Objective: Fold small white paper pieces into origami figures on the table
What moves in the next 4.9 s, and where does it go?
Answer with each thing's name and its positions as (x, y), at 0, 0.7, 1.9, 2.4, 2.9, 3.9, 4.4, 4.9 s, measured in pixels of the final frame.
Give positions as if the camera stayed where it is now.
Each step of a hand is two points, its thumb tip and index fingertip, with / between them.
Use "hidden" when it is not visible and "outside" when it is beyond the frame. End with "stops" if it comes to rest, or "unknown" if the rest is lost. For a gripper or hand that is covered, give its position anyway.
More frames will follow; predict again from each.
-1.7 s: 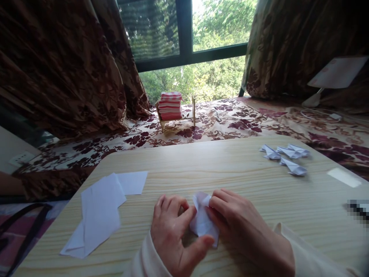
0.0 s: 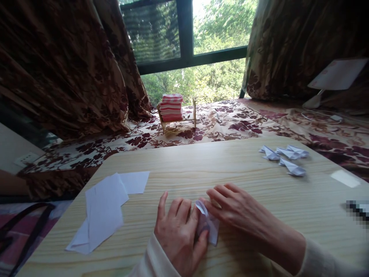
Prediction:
left hand: (207, 227)/(203, 212) (207, 228)/(203, 213) (223, 255)/(215, 225) (223, 257)/(214, 224) (223, 257)/(214, 223) (232, 270)/(210, 221) (229, 260)/(208, 219) (196, 246)/(204, 231)
right hand: (211, 210)/(208, 208) (212, 215)/(210, 211) (213, 228)/(215, 228) (216, 224)/(214, 220) (211, 229)/(215, 228) (213, 225)/(208, 225) (218, 214)/(198, 212) (213, 224)/(210, 229)

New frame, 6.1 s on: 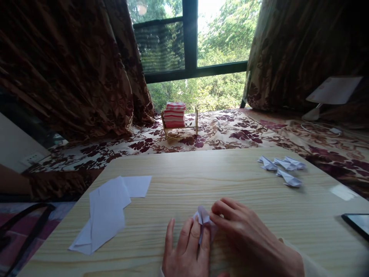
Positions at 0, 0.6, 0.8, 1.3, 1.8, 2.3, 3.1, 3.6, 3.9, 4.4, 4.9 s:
small white folded origami paper: (204, 225) (201, 224) (201, 224) (201, 223) (201, 224) (202, 225) (206, 226) (207, 226) (207, 226) (209, 230) (209, 231)
left hand: (225, 267)/(209, 227) (223, 258)/(208, 225) (225, 261)/(208, 226) (223, 262)/(207, 228) (221, 258)/(208, 225) (223, 258)/(209, 226) (226, 257)/(213, 229) (213, 249)/(215, 230) (207, 247)/(214, 230) (216, 259)/(212, 236) (214, 242)/(207, 217)
right hand: (215, 224)/(207, 224) (206, 226)/(199, 217) (205, 227)/(202, 219) (208, 230)/(205, 227) (207, 231)/(202, 228) (207, 228)/(203, 225) (216, 215)/(203, 208) (206, 222)/(209, 226) (208, 225)/(210, 229) (212, 232)/(204, 225) (211, 229)/(206, 225)

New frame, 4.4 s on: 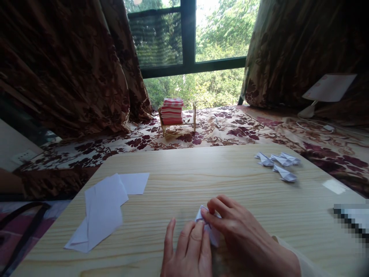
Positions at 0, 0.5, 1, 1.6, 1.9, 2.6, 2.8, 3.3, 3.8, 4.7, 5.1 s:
small white folded origami paper: (207, 225) (207, 227) (207, 229) (207, 232) (204, 231) (208, 229) (208, 230) (209, 234) (206, 208) (203, 195) (203, 193)
left hand: (214, 254)/(210, 231) (212, 237)/(204, 212) (212, 239)/(204, 214) (198, 230)/(201, 224) (198, 220)/(197, 213) (198, 223)/(197, 215) (198, 223)/(196, 213) (200, 225)/(199, 215) (206, 202)/(204, 210) (213, 197)/(208, 218) (210, 196)/(207, 215)
right hand: (210, 228)/(202, 220) (209, 225)/(204, 221) (210, 221)/(206, 217) (212, 214)/(212, 215) (214, 214)/(209, 218) (213, 213)/(206, 214) (213, 213)/(206, 214) (215, 218)/(209, 218) (204, 194)/(208, 204) (204, 190)/(208, 200) (210, 173)/(213, 198)

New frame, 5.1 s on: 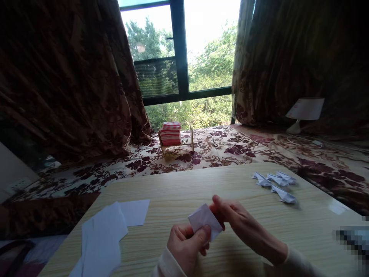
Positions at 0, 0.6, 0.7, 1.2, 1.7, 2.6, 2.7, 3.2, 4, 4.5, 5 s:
small white folded origami paper: (205, 222) (203, 221) (203, 221) (199, 210) (200, 214) (192, 219) (192, 220) (194, 223) (198, 226) (195, 227) (198, 228)
left hand: (211, 225)/(211, 247) (200, 216)/(200, 217) (201, 218)/(200, 216) (188, 203)/(201, 223) (185, 201)/(189, 207) (194, 211)/(196, 216) (195, 211)/(197, 217) (194, 212)/(197, 220) (200, 216)/(204, 219) (198, 216)/(201, 219) (202, 218)/(206, 219)
right hand: (210, 201)/(215, 227) (208, 211)/(214, 221) (207, 212)/(211, 220) (213, 220)/(203, 223) (212, 213)/(206, 213) (207, 227)/(197, 221) (207, 227)/(197, 226) (207, 228)/(199, 229) (206, 219)/(208, 228) (207, 224)/(201, 223) (207, 223)/(206, 227)

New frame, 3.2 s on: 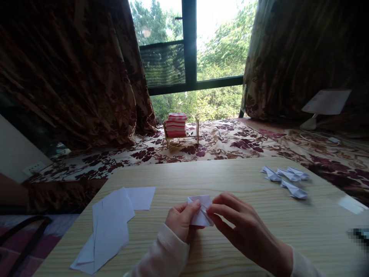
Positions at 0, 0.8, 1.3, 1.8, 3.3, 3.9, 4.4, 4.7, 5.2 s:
small white folded origami paper: (201, 210) (205, 213) (202, 214) (205, 215) (210, 224) (198, 207) (204, 213) stops
left hand: (202, 200)/(204, 208) (207, 204)/(211, 207) (205, 204)/(207, 208) (210, 206)/(213, 207) (210, 214)/(210, 223) (206, 208)/(208, 211) (210, 215)/(214, 219) (213, 219)/(216, 221) (212, 217)/(213, 222)
right hand: (214, 216)/(207, 216) (214, 207)/(215, 216) (214, 211)/(209, 210) (214, 211)/(214, 215) (213, 206)/(216, 216) (210, 204)/(212, 213) (215, 210)/(210, 206) (214, 213)/(210, 210) (217, 213)/(215, 222)

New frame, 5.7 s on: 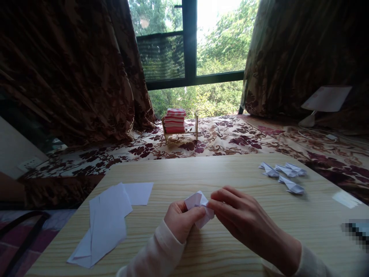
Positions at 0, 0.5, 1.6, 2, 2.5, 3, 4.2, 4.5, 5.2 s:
small white folded origami paper: (199, 209) (198, 207) (198, 203) (202, 201) (207, 213) (205, 213) (202, 208) stops
left hand: (208, 210)/(208, 213) (206, 203)/(207, 211) (204, 201)/(206, 208) (205, 199)/(209, 197) (211, 206)/(215, 212) (207, 208)/(207, 221) (204, 201)/(209, 206) (205, 204)/(208, 211) (203, 206)/(206, 212)
right hand: (214, 208)/(208, 212) (215, 208)/(207, 213) (213, 194)/(215, 210) (211, 197)/(214, 210) (212, 202)/(216, 212) (208, 200)/(213, 215) (211, 204)/(212, 212) (211, 206)/(211, 212) (212, 210)/(208, 216)

